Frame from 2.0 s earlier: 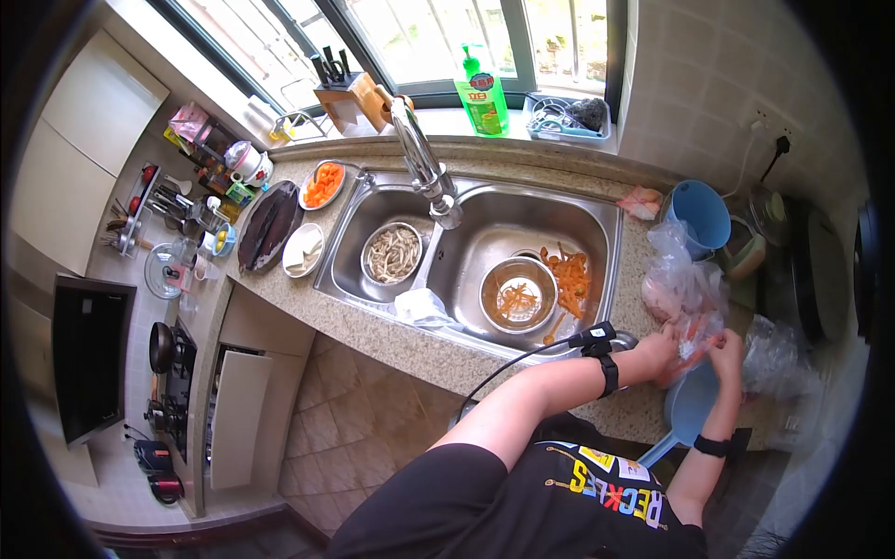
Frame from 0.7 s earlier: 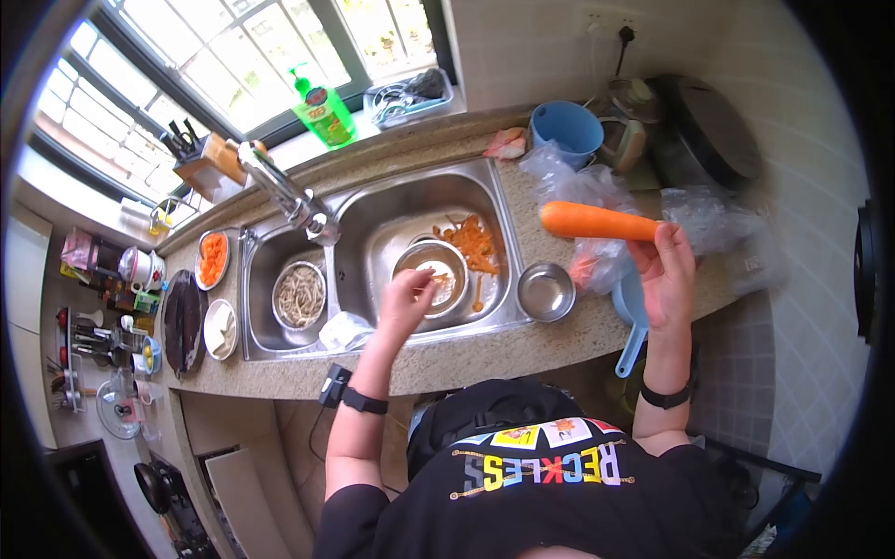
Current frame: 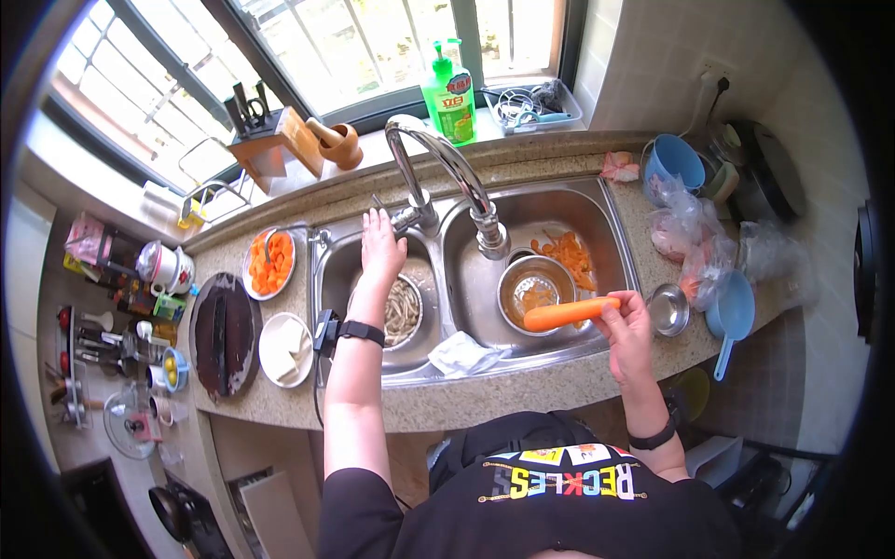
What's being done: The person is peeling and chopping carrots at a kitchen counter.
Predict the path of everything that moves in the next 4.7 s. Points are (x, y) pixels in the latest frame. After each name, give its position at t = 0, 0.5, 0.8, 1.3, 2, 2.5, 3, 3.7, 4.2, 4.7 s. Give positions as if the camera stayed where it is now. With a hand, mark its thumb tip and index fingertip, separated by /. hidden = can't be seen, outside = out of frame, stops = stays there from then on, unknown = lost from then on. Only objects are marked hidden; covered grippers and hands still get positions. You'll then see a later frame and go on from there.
whole carrot: (571, 312) (514, 274) (487, 278) (507, 265) (507, 266) (510, 267) (507, 292) (506, 291) (513, 294) (511, 286)
light blue vegetable peeler: (545, 119) (545, 119) (545, 119) (545, 119) (536, 118) (534, 82) (546, 266) (551, 281) (558, 297) (521, 296)
left hand: (401, 236)/(380, 207) (390, 227)/(378, 204) (486, 262)/(480, 257) (501, 240)/(517, 251) (502, 255)/(509, 259) (503, 255)/(515, 265) (497, 279)/(515, 286) stops
right hand: (608, 299)/(613, 292) (529, 254)/(535, 248) (501, 251)/(503, 246) (538, 178)/(542, 170) (552, 116)/(546, 112) (549, 87)/(549, 83) (562, 285)/(565, 277) (560, 299)/(564, 302) (564, 298)/(569, 297) (546, 304)/(548, 293)

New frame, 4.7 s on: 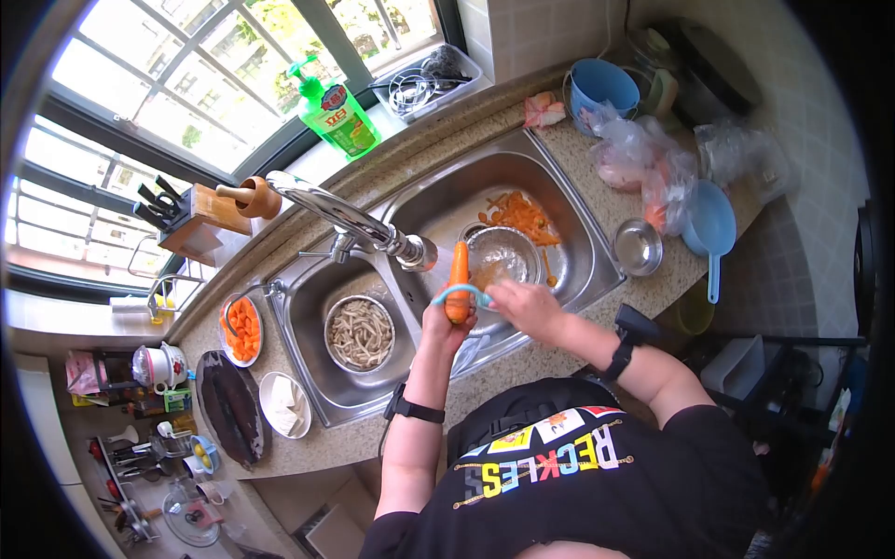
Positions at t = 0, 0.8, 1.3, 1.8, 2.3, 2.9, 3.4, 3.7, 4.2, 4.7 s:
whole carrot: (459, 282) (468, 291) (461, 284) (459, 284) (461, 284) (447, 253) (461, 276) (461, 277) (451, 272) (466, 283)
light blue vegetable peeler: (468, 293) (502, 250) (481, 288) (512, 268) (479, 264) (499, 252) (510, 253) (476, 291) (501, 245) (512, 261)
left hand: (441, 279)/(464, 280) (450, 286)/(469, 287) (444, 278)/(464, 273) (435, 281)/(460, 280) (444, 283)/(465, 284) (439, 254)/(456, 246) (446, 275)/(471, 267) (447, 277)/(470, 270) (435, 270)/(462, 264) (450, 280)/(469, 282)
right hand: (495, 294)/(494, 281) (514, 267)/(521, 262) (505, 298)/(504, 285) (522, 272)/(532, 273) (498, 287)/(499, 273) (516, 270)/(519, 263) (520, 257)/(529, 257) (501, 289)/(504, 281) (516, 261)/(522, 258) (514, 259)/(524, 257)

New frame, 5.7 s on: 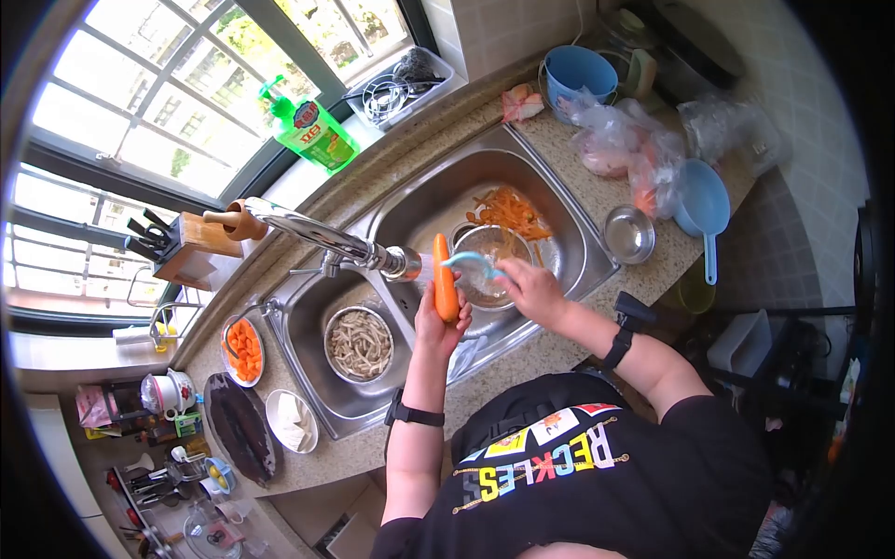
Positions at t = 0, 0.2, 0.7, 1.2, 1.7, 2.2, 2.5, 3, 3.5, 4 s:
whole carrot: (445, 278) (450, 283) (447, 283) (449, 286) (448, 287) (449, 291) (457, 298) (452, 301) (434, 269) (451, 284)
light blue vegetable peeler: (478, 263) (459, 293) (487, 252) (504, 259) (465, 297) (481, 258) (503, 248) (496, 252) (497, 274) (490, 250)
left hand: (427, 277)/(457, 273) (434, 283)/(460, 277) (430, 286)/(457, 282) (429, 291)/(458, 287) (433, 287)/(448, 282) (435, 291)/(453, 288) (440, 298)/(465, 293) (439, 306)/(462, 295) (434, 271)/(441, 264) (455, 284)/(446, 269)
right hand: (501, 276)/(502, 265) (481, 293)/(483, 280) (503, 265)/(506, 256) (510, 258)/(519, 255) (487, 296)/(488, 284) (498, 274)/(502, 265) (505, 252)/(513, 247) (509, 256)/(516, 256) (511, 279)/(519, 279) (488, 256)/(490, 265)

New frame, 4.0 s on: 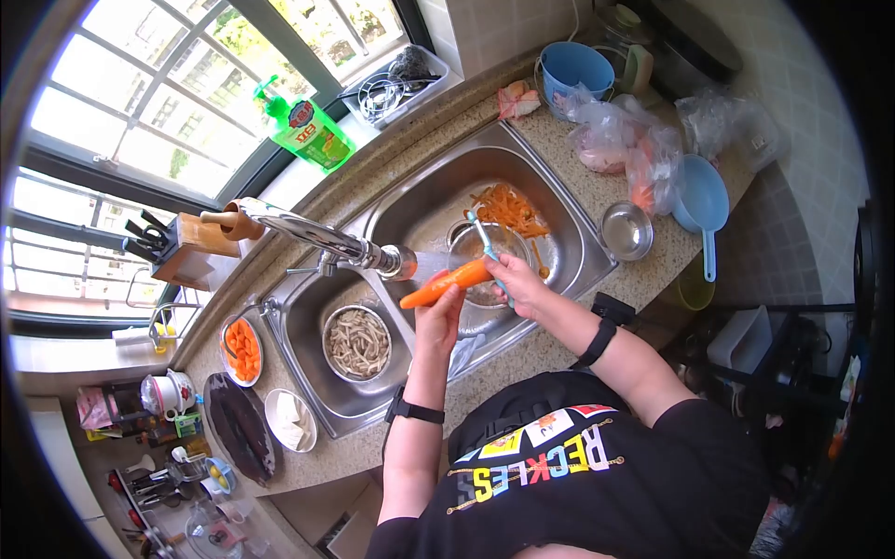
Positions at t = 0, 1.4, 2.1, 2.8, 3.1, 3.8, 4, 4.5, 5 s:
light blue vegetable peeler: (487, 247) (465, 275) (462, 236) (481, 237) (484, 240) (492, 234) (459, 238) (455, 274) (485, 239)
left hand: (451, 282)/(442, 267) (453, 296)/(457, 297) (460, 294)/(450, 290) (453, 294)/(458, 298) (458, 299)/(458, 302) (453, 302)/(435, 296) (460, 299)/(441, 293) (444, 294)/(459, 293) (457, 301)/(456, 305)
right hand: (485, 254)/(487, 262) (487, 277)/(494, 267) (466, 252)/(467, 255) (493, 255)/(501, 249) (496, 253)/(504, 246) (496, 248)/(504, 243) (464, 251)/(467, 252) (476, 273)/(482, 261) (490, 252)/(499, 245)

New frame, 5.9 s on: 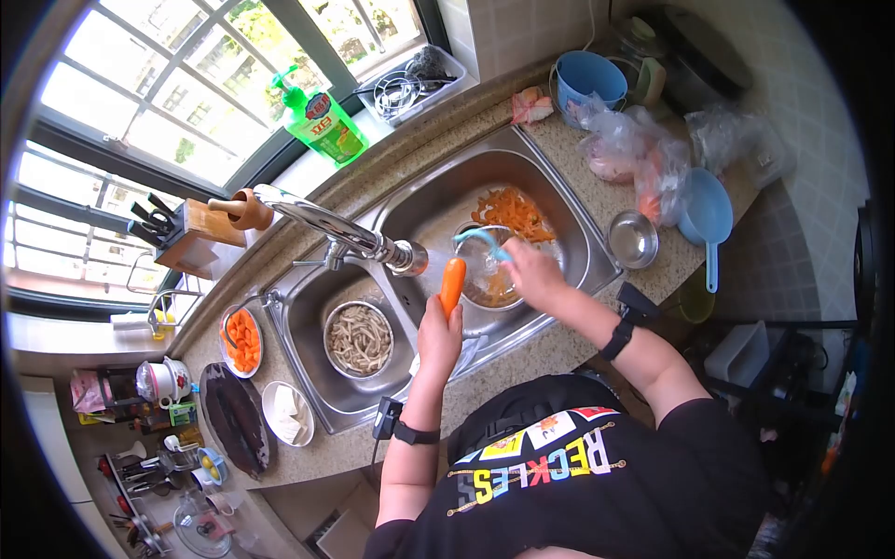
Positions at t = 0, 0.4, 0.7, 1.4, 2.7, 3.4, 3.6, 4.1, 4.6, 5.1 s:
whole carrot: (450, 293) (450, 290) (459, 288) (449, 297) (365, 281) (410, 305) (409, 302) (419, 307) stops
light blue vegetable peeler: (488, 243) (489, 243) (472, 240) (463, 261) (449, 277) (454, 293) (467, 282) (458, 291) (454, 300) (475, 291)
left hand: (457, 303)/(443, 296) (458, 297)/(442, 291) (468, 293)/(459, 291) (461, 302)/(451, 301) (354, 271)/(364, 269) (405, 293)/(406, 291) (402, 292)/(404, 289) (410, 298)/(412, 296) (411, 296)/(412, 298) (405, 303)/(406, 302)
right hand: (504, 263)/(509, 255) (503, 252)/(508, 246) (472, 252)/(473, 252) (487, 266)/(496, 260) (447, 258)/(456, 277) (467, 309)/(475, 300) (475, 300)/(485, 292) (469, 307)/(479, 301) (462, 317)/(473, 310) (480, 307)/(490, 300)

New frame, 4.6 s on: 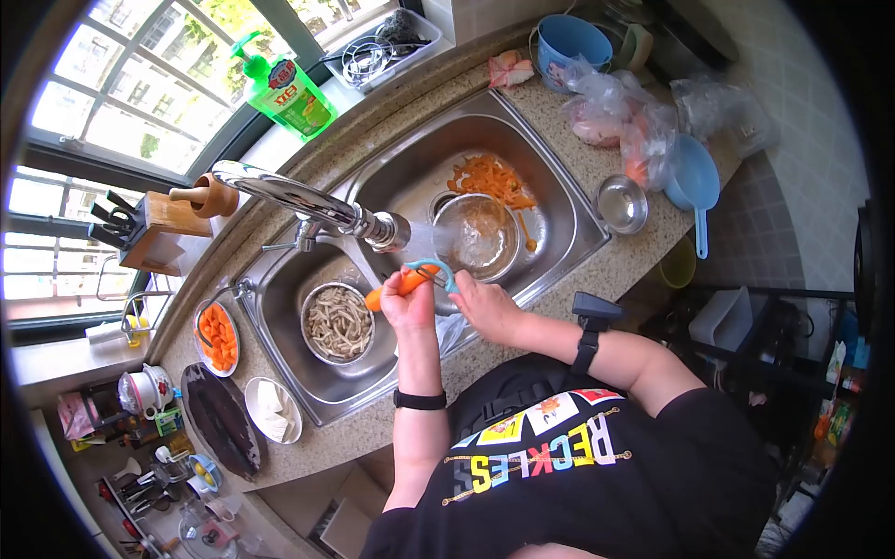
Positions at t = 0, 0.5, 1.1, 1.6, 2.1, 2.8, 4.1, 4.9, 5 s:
whole carrot: (401, 285) (399, 288) (413, 241) (383, 296) (416, 270) (409, 255) (342, 265) (256, 459) (245, 466)
light blue vegetable peeler: (442, 274) (463, 263) (457, 240) (454, 254) (439, 201) (385, 52) (408, 44) stops
left hand: (392, 273)/(393, 275) (387, 281)/(388, 279) (417, 221)/(420, 233) (381, 274)/(388, 282) (409, 233)/(415, 239) (417, 231)/(416, 230) (338, 253)/(339, 258) (264, 457)/(256, 459) (253, 464)/(245, 467)
right hand: (451, 292)/(461, 283) (467, 279)/(477, 272) (463, 248)/(472, 259) (436, 234)/(448, 263) (457, 214)/(454, 209) (401, 34)/(393, 38) (494, 299)/(476, 264) (413, 465)/(398, 448) (391, 482)/(377, 466)

